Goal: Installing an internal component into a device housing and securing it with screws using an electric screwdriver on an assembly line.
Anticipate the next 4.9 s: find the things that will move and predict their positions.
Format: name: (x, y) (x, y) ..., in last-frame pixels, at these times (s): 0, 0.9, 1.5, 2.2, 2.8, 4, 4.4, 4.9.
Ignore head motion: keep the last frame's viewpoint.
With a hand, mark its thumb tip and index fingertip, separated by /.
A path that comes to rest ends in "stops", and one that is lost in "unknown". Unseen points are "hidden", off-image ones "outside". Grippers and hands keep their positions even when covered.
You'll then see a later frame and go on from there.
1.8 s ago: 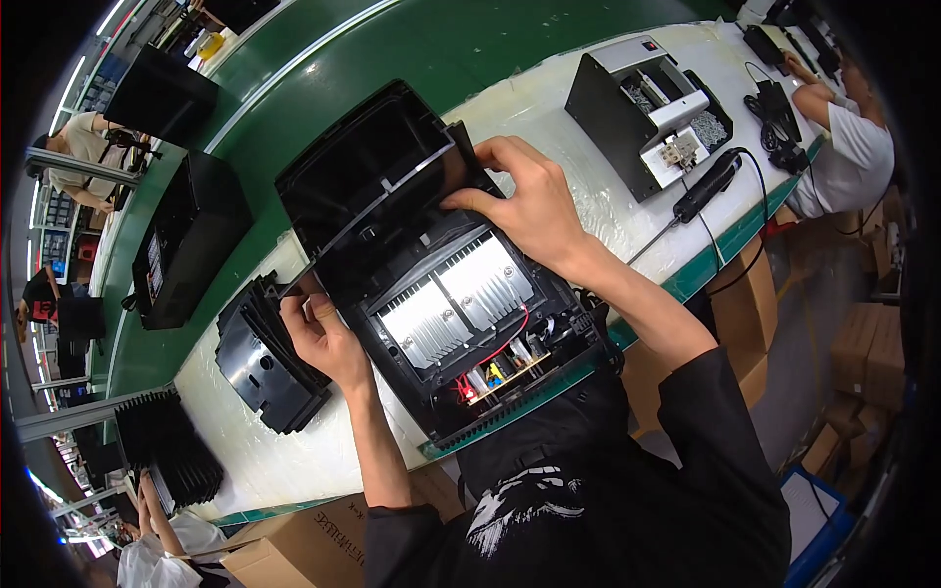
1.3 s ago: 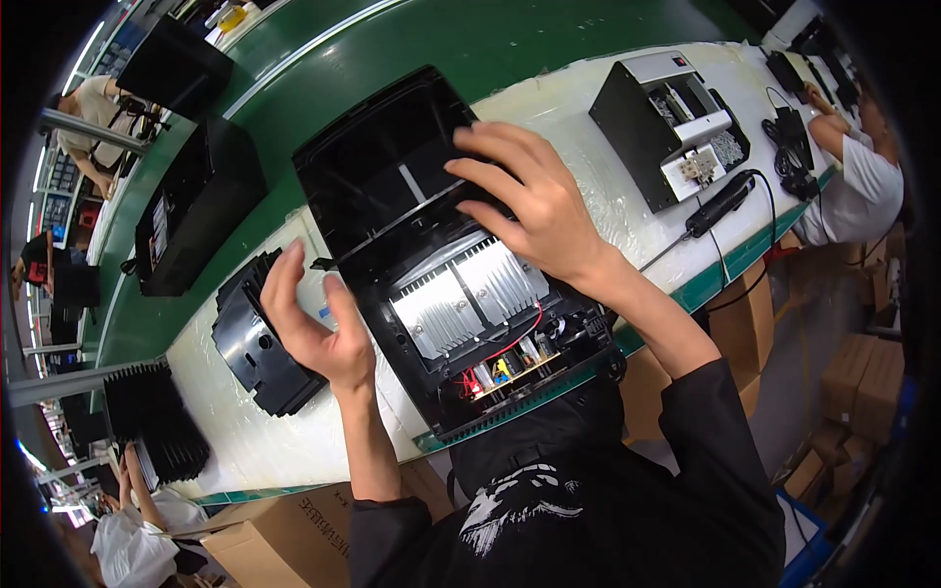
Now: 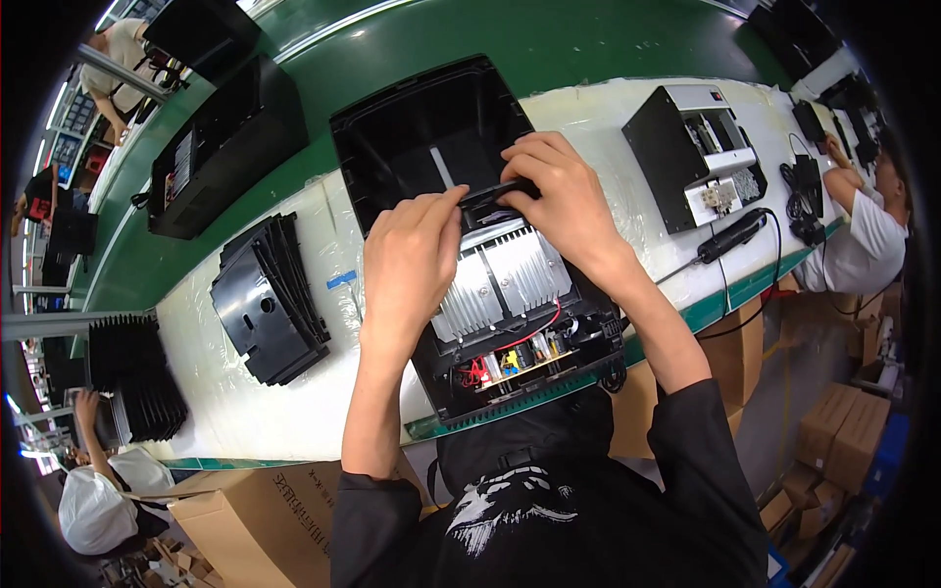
black plastic divider panel: (448, 203) (460, 208) (460, 212) (468, 205) stops
black corded electric screwdriver: (732, 235) (732, 235) (741, 245) (870, 309) (846, 168) (881, 442) (738, 440) (714, 411)
left hand: (453, 216)/(461, 194) (463, 227)/(464, 202) (470, 226)/(467, 206) (472, 222)/(468, 199) stops
right hand: (514, 196)/(521, 180) (745, 217)/(753, 211) (738, 227)/(746, 230) (904, 359)/(886, 286) (887, 174)/(847, 128) unknown

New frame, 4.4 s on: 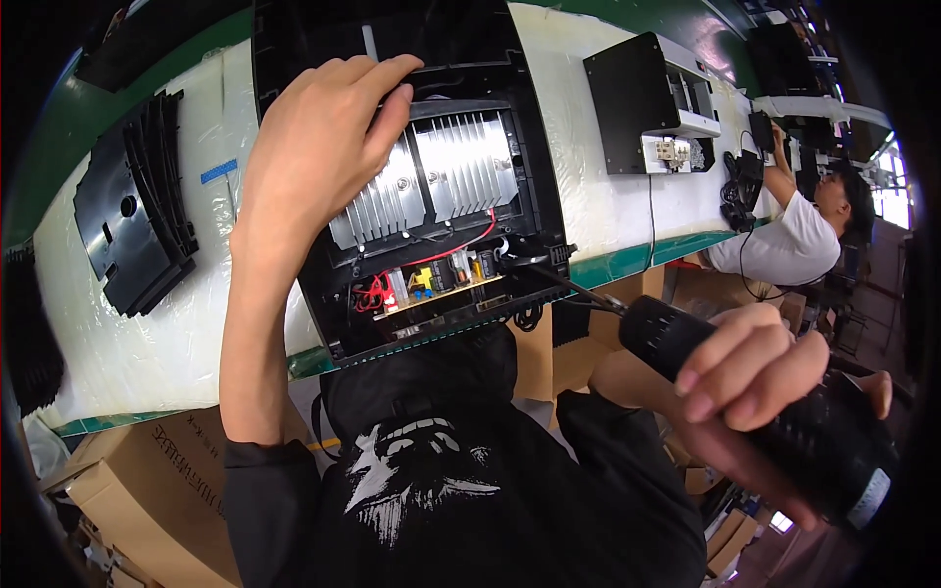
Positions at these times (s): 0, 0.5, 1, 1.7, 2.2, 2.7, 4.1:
black corded electric screwdriver: (757, 404) (721, 363) (716, 358) (708, 342) (736, 356) (839, 328) (840, 410)
left hand: (399, 92)/(405, 61) (399, 88)/(408, 63) (398, 84)/(426, 60) (388, 87)/(426, 59) (376, 94)/(405, 63) (371, 93)/(403, 60) (320, 181)/(343, 138)
right hand: (770, 553)/(899, 373) (775, 477)/(833, 309) (741, 440)/(763, 324) (675, 377)/(678, 326) (681, 398)/(696, 377) (850, 429)/(887, 339) unknown

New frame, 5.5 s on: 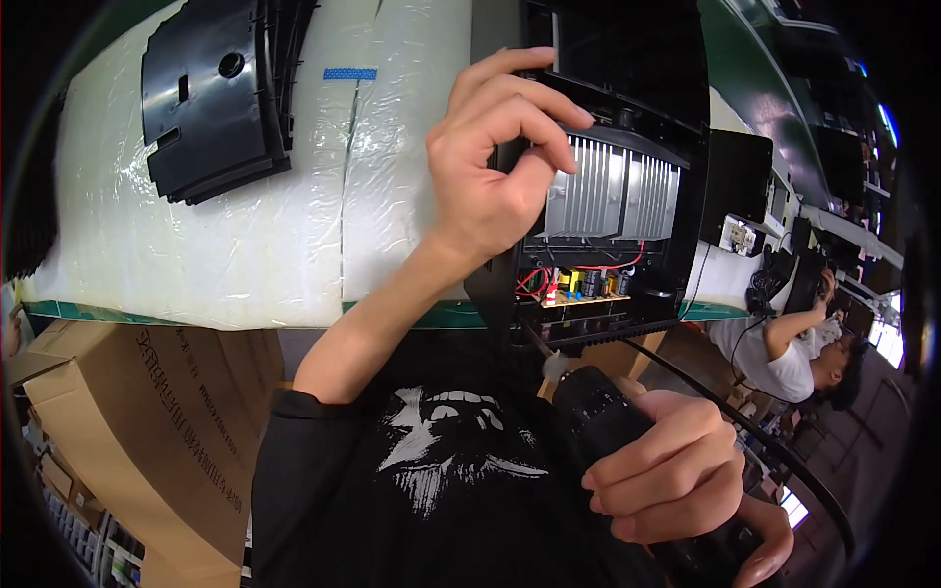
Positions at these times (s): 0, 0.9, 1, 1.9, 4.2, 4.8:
black plastic device housing with heat sinks: (595, 144) (603, 144) (605, 143) (589, 141) (546, 221) (547, 222)
black plastic divider panel: (617, 96) (617, 96) (617, 96) hidden (560, 210) (562, 211)
black corded electric screwdriver: (654, 478) (722, 495) (759, 499) (812, 390) (851, 400) (814, 347)
left hand: (540, 144)/(549, 160) (529, 141)/(559, 113) (522, 144)/(553, 100) (486, 215)/(466, 82) (417, 330)/(410, 189) (421, 340)/(404, 188)
right hand: (742, 537)/(630, 515) (758, 575)/(794, 516) outside/(835, 518) (817, 444)/(839, 392) unknown

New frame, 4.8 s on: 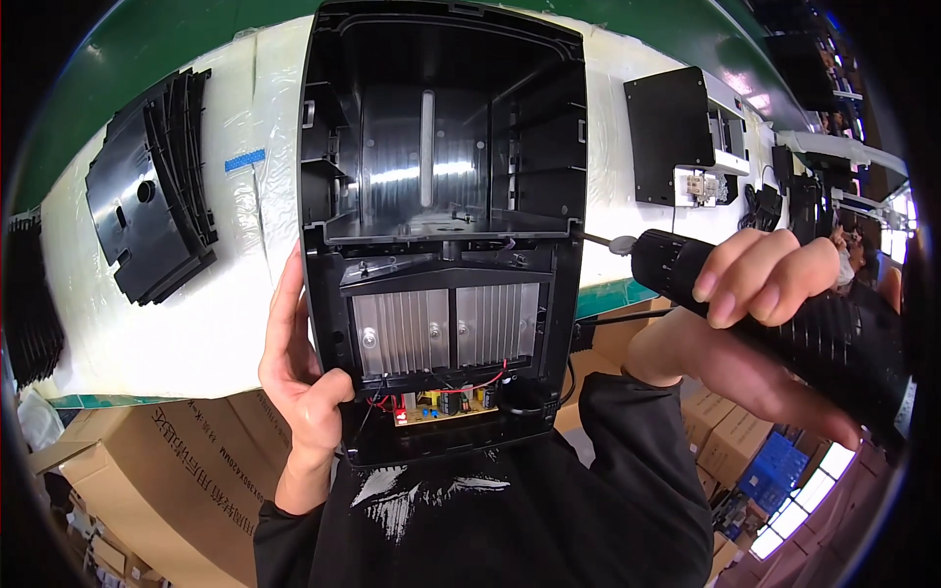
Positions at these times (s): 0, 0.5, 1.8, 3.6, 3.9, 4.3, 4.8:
black plastic device housing with heat sinks: (444, 243) (438, 247) (444, 240) (436, 236) (485, 251) (488, 273) (490, 271)
black plastic divider panel: (444, 231) (442, 232) (450, 227) (444, 230) (510, 238) (508, 251) (512, 245)
black corded electric screwdriver: (779, 312) (766, 293) (784, 308) (848, 228) (900, 334) hidden (853, 160)
left hand: (341, 385)/(293, 256) (336, 382)/(292, 257) (338, 373)/(293, 249) (324, 370)/(302, 250) (328, 256)/(414, 148) (347, 236)/(448, 154) (357, 234)/(460, 152)
right hand: (818, 500)/(785, 314) (833, 394)/(775, 302) (842, 456)/(868, 279) (891, 252)/(868, 190) unknown

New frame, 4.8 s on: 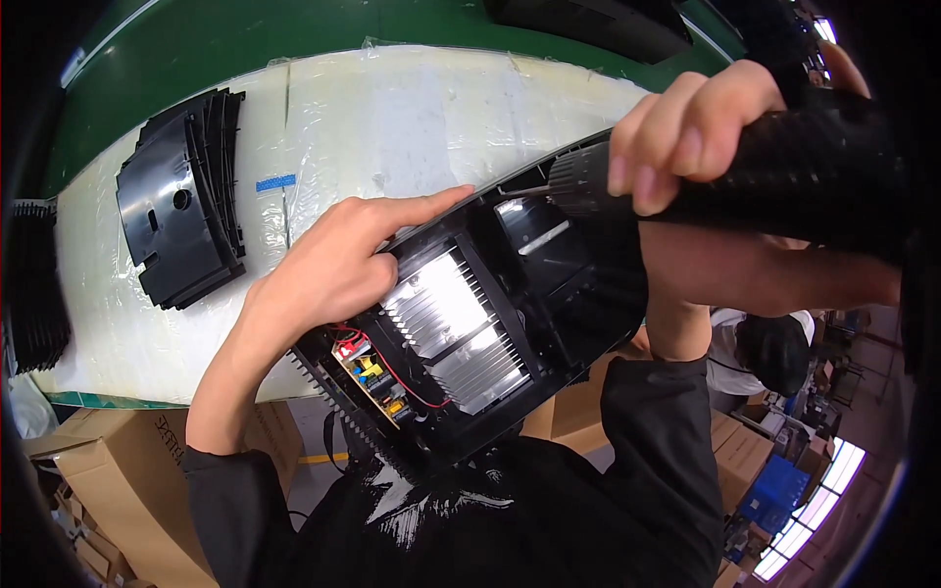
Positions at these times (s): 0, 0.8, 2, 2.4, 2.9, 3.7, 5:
black plastic device housing with heat sinks: (493, 291) (488, 291) (505, 281) (483, 234) (487, 211) (492, 210) (517, 181)
black plastic divider panel: (512, 268) (512, 268) (518, 280) (480, 228) (482, 204) (486, 223) (509, 175)
black corded electric screwdriver: (743, 169) (721, 151) (846, 410) (790, 393) (789, 385) (808, 306) (824, 234)
left hand: (380, 257)/(469, 191) (376, 259)/(463, 192) (362, 259)/(446, 189) (379, 126)/(463, 125) (565, 139)/(577, 165) (476, 412)/(501, 372) (485, 366)/(500, 331)
right hand: (874, 399)/(740, 156) (840, 353)/(736, 19) unknown

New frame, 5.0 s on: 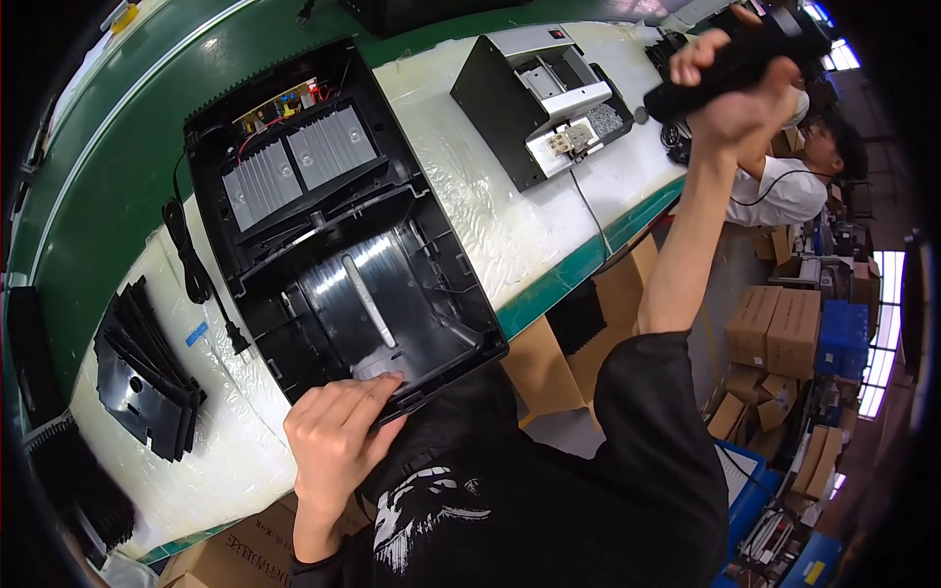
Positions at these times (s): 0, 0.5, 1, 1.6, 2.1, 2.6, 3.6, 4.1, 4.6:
black corded electric screwdriver: (735, 66) (643, 42) (821, 366) (692, 357) (666, 367) (666, 371) (777, 177) (651, 6) (848, 325)
left hand: (400, 414)/(391, 382) (406, 411)/(394, 384) (412, 400)/(404, 368) (413, 400)/(405, 367) (413, 403)/(406, 368) (423, 403)/(415, 367) (398, 413)/(367, 387) (422, 392)/(393, 384) (430, 389)/(384, 383)
right hand: (802, 86)/(725, 10) (665, 6)/(638, 15) unknown

